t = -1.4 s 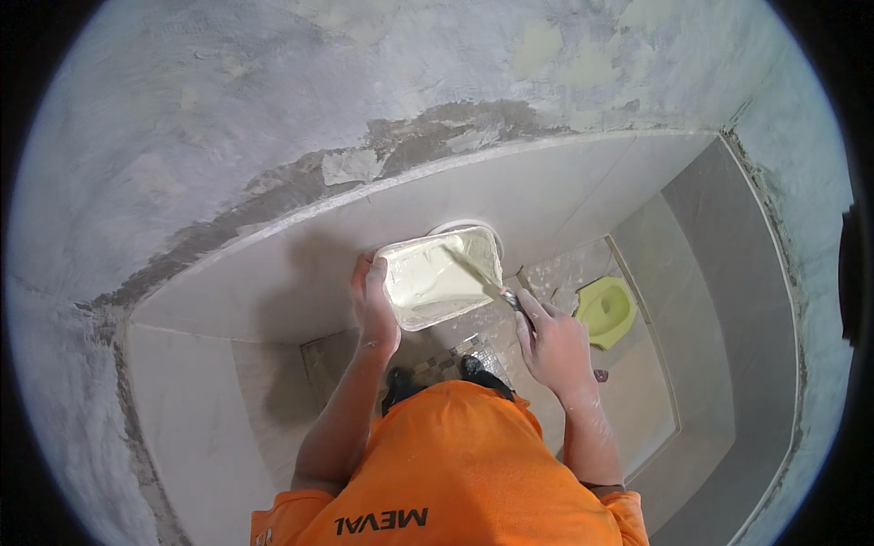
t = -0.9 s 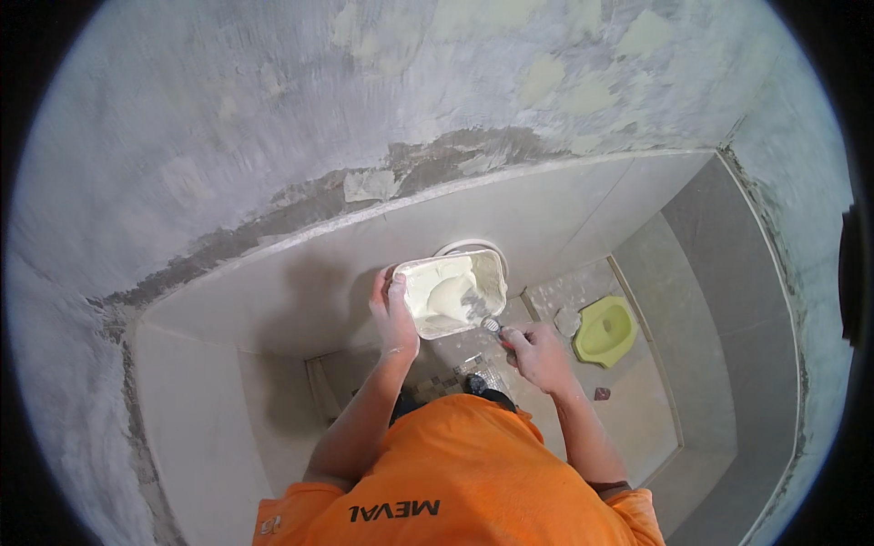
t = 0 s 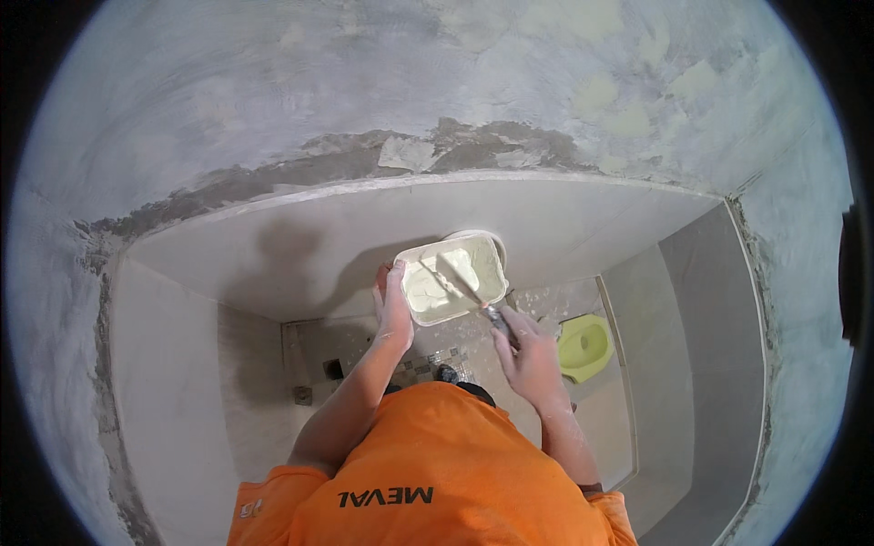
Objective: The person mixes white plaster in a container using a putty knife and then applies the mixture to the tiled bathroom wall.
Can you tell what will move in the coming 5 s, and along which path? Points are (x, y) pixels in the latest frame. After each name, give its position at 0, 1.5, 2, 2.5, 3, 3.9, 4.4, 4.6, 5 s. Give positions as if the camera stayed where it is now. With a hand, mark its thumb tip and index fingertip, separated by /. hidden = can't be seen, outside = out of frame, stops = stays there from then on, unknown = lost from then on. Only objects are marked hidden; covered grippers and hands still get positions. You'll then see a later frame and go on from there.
white rectangular plaster container: (451, 278) (368, 294) (410, 268) (351, 259) (380, 255) (387, 258) (358, 257) (371, 251) (364, 259)
metal putty knife: (478, 300) (403, 315) (521, 248) (543, 163) (524, 208) (575, 212) (454, 185) (444, 209) (582, 183)
left hand: (395, 263)/(407, 266) (319, 277)/(339, 273) (348, 242)/(376, 238) (292, 246)/(320, 236) (322, 236)/(350, 233) (332, 240)/(358, 236) (304, 245)/(329, 238) (320, 235)/(344, 229) (306, 241)/(334, 233)
right hand: (502, 332)/(506, 311) (431, 345)/(414, 330) (505, 268)/(495, 277) (497, 164)/(494, 183) (496, 216)/(508, 223) (550, 227)/(547, 232) (423, 210)/(442, 213) (424, 253)/(443, 242) (547, 191)/(543, 204)

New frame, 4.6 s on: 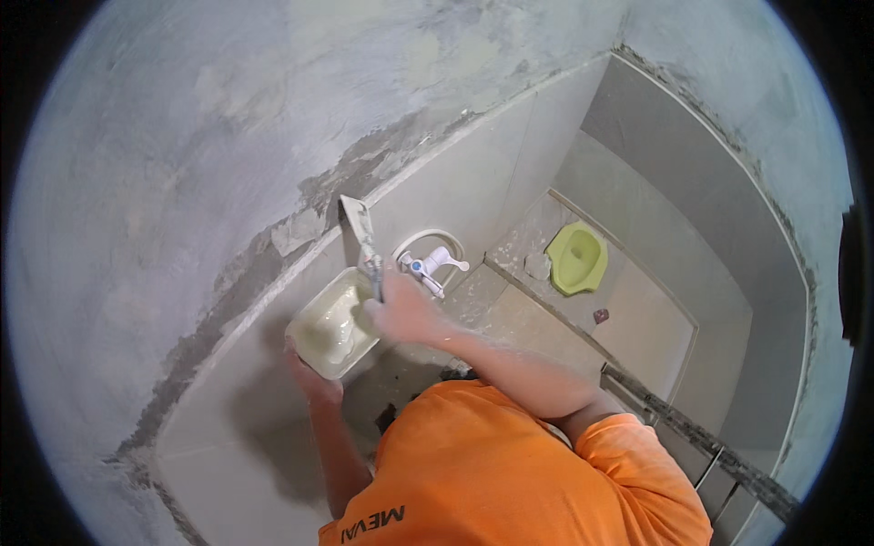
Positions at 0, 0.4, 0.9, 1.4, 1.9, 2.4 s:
white rectangular plaster container: (337, 324) (336, 334) (338, 332) (329, 342) (390, 303) (371, 330)
metal putty knife: (367, 251) (472, 141) (376, 245) (403, 191) (497, 172) (501, 189)
left hand: (288, 340)/(304, 321) (281, 353)/(298, 330) (287, 350)/(304, 329) (275, 367)/(291, 343) (327, 313)/(348, 295) (315, 347)/(333, 327)
right hand: (376, 300)/(387, 277) (445, 171)/(451, 183) (380, 289)/(393, 269) (383, 217)/(404, 203) (481, 195)/(488, 188) (508, 217)/(504, 214)

